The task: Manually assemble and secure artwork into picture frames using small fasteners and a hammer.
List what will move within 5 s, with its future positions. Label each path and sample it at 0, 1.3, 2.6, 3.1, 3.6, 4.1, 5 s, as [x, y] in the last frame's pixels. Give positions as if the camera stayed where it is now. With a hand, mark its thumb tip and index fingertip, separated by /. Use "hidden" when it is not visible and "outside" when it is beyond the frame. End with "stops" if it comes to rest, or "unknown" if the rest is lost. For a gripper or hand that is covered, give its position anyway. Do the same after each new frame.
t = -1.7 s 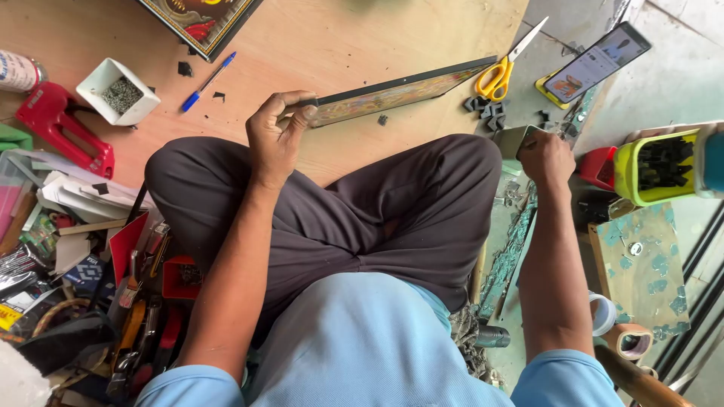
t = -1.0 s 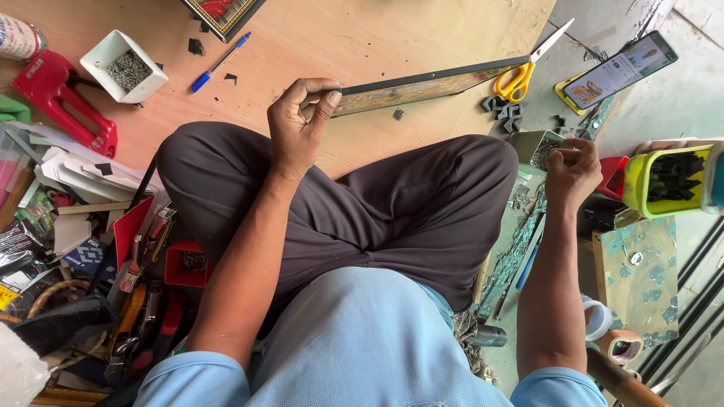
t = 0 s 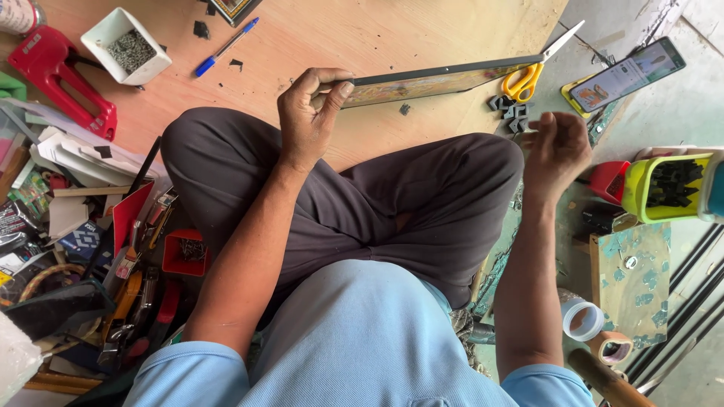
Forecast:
black-edged picture frame with colorful artwork: [430, 84] [433, 74] [409, 83] [409, 80] [407, 76] [414, 72] [404, 71]
wooden-handled claw hammer: [476, 283] hidden hidden hidden [551, 173] [381, 107] [375, 100]
left hand: [348, 81]/[348, 75] [345, 82]/[343, 77] [347, 86]/[346, 84] [341, 83]/[340, 78] [344, 78]/[345, 76] [345, 75]/[345, 73] [345, 78]/[332, 57]
right hand: [549, 113]/[544, 119] [348, 76]/[356, 81] [544, 151]/[542, 147] [486, 222]/[501, 210] [531, 192]/[541, 168] [431, 135]/[436, 101] [425, 132]/[422, 96]

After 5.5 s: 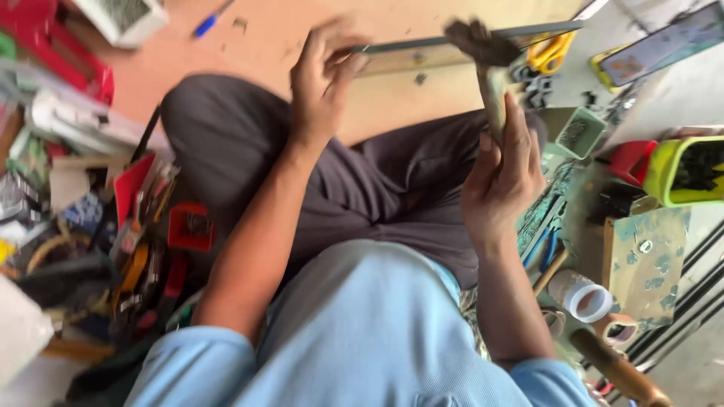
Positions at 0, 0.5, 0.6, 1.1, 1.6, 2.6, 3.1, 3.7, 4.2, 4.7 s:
black-edged picture frame with colorful artwork: [436, 51] [504, 56] [510, 59] [368, 47] [348, 33] [338, 30] [336, 30] stops
wooden-handled claw hammer: [494, 102] [527, 224] [526, 231] hidden hidden hidden hidden hidden hidden hidden
black plastic corner piece: hidden hidden hidden hidden hidden [469, 79] [460, 79] [454, 81] stops
left hand: [363, 53]/[349, 10] [450, 54]/[456, 33] [467, 55]/[477, 34] [336, 30]/[339, 21] [448, 111]/[440, 55] [463, 94]/[424, 55] [456, 93]/[427, 58] [451, 85]/[420, 63] [451, 90]/[420, 63] [452, 92]/[422, 59]
right hand: [494, 131]/[512, 100] [523, 233]/[540, 225] [525, 224]/[535, 215] [530, 85]/[535, 88] [508, 86]/[525, 83] [468, 90]/[479, 60] [464, 90]/[462, 67] [588, 152]/[590, 144] [573, 145]/[574, 137] [572, 144]/[570, 142]

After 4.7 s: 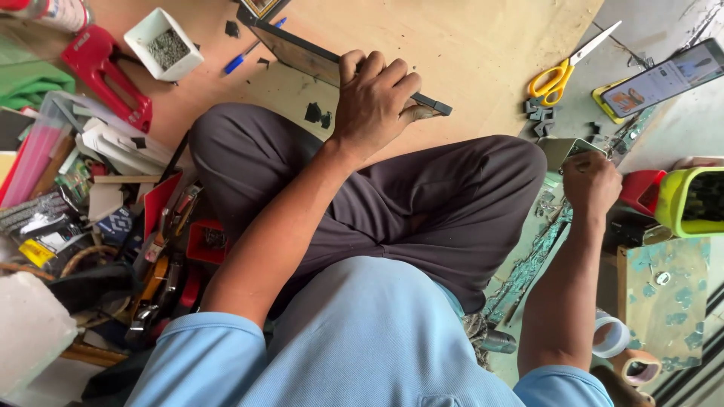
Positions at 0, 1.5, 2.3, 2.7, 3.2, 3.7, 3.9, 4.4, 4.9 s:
black plastic corner piece: [442, 109] [441, 108] [441, 106] [440, 103] [442, 100] [437, 101] stops
left hand: [439, 115]/[410, 86] [439, 116]/[409, 90] [450, 125]/[410, 91] [450, 116]/[413, 89] [453, 110]/[417, 85] [451, 110]/[432, 91] stops
right hand: [574, 160]/[572, 158] [599, 155]/[597, 144] [562, 124]/[564, 119] [493, 109]/[494, 103] [464, 97]/[471, 100] [447, 97]/[453, 98] [443, 98]/[451, 98] [442, 100]/[447, 99] [443, 108]/[447, 99]

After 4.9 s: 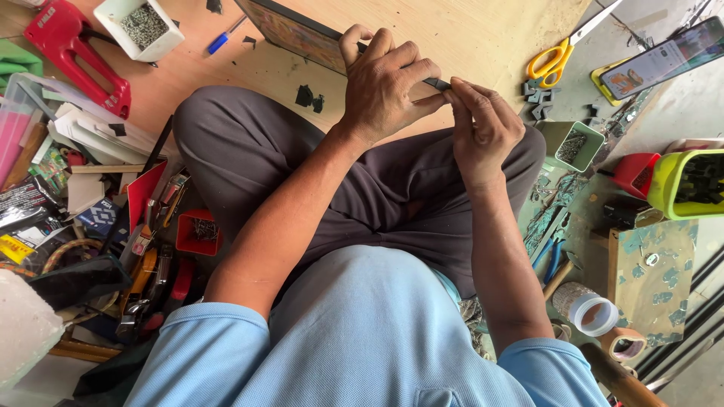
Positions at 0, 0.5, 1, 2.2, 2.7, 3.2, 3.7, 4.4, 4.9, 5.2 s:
black-edged picture frame with colorful artwork: [326, 45] [330, 45] [331, 46] [335, 47] [330, 49] [331, 52] [331, 43] [429, 70] [450, 71] [444, 67]
wooden-handled claw hammer: hidden hidden hidden [541, 157] [552, 152] [551, 155] [546, 211] [525, 242] stops
black plastic corner piece: [441, 85] [451, 85] [450, 86] [451, 86] [450, 90] [450, 96] [448, 93] [532, 55] [561, 52] [562, 46]
left hand: [453, 95]/[437, 76] [457, 96]/[438, 74] [456, 97]/[436, 76] [452, 91]/[436, 69] [456, 100]/[438, 79] [456, 102]/[433, 83] [447, 104]/[436, 83] [361, 64]/[354, 52] [373, 60]/[374, 47] [362, 55]/[379, 42]
right hand: [450, 92]/[456, 82] [564, 169]/[565, 174] [504, 219]/[520, 207] [544, 191]/[562, 166] [535, 184]/[541, 169] [530, 177]/[550, 147] [530, 226]/[548, 215] [569, 133]/[565, 129] [596, 138]/[599, 136] [606, 114]/[614, 112]

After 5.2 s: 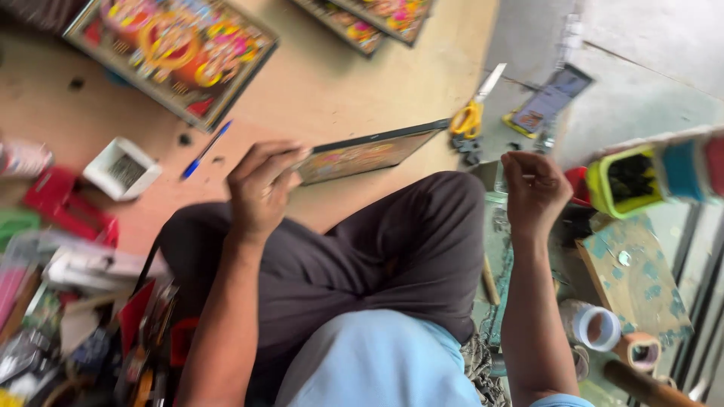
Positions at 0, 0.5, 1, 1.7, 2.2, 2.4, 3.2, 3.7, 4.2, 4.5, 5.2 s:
black-edged picture frame with colorful artwork: [360, 155] [258, 181] [334, 156] [347, 155] [315, 165] [307, 168] [291, 173] [301, 177] [343, 109] outside outside
wooden-handled claw hammer: [489, 280] [489, 280] [489, 280] [489, 280] [493, 252] [545, 224] [330, 178] [319, 191] [502, 230] [486, 271] [484, 288]
black plastic corner piece: [441, 123] [425, 133] [429, 131] [445, 128] [438, 133] [431, 131] [420, 137] [431, 137] hidden hidden hidden
left hand: [293, 160]/[302, 150] [290, 162]/[288, 150] [287, 161]/[287, 153] [298, 160]/[292, 157] [297, 158]/[293, 156] [294, 155]/[291, 154] [298, 158]/[294, 158] [293, 161]/[290, 153] [279, 75]/[289, 77] [277, 7]/[286, 13] [246, 100]/[247, 102]
right hand: [507, 158]/[511, 155] [303, 153]/[301, 144] [292, 163]/[285, 152] [499, 219]/[514, 205] [490, 273]/[499, 261] [526, 243]/[536, 226] [400, 203]/[392, 174] [398, 205]/[389, 171] [493, 258]/[507, 246] [473, 295]/[486, 285] [603, 374]/outside

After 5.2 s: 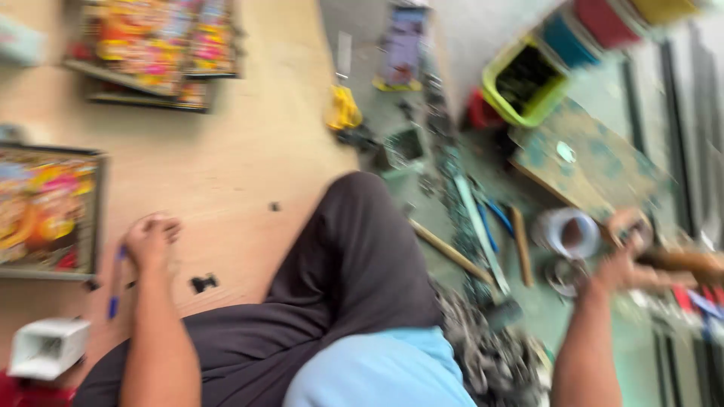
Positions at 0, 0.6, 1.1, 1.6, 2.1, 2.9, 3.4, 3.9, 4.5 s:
copper bottle: [684, 262] [708, 234] [676, 240] [652, 203] [610, 137] [587, 152] [584, 180] [528, 191] [497, 254]
left hand: [161, 215]/[164, 215] [150, 217]/[152, 214] [142, 231]/[143, 228] [159, 231]/[153, 224] outside [65, 196]/[23, 186] [50, 208]/outside [28, 223]/outside unknown
right hand: [627, 235]/[691, 270] [692, 213]/outside [686, 225]/[714, 255] unknown

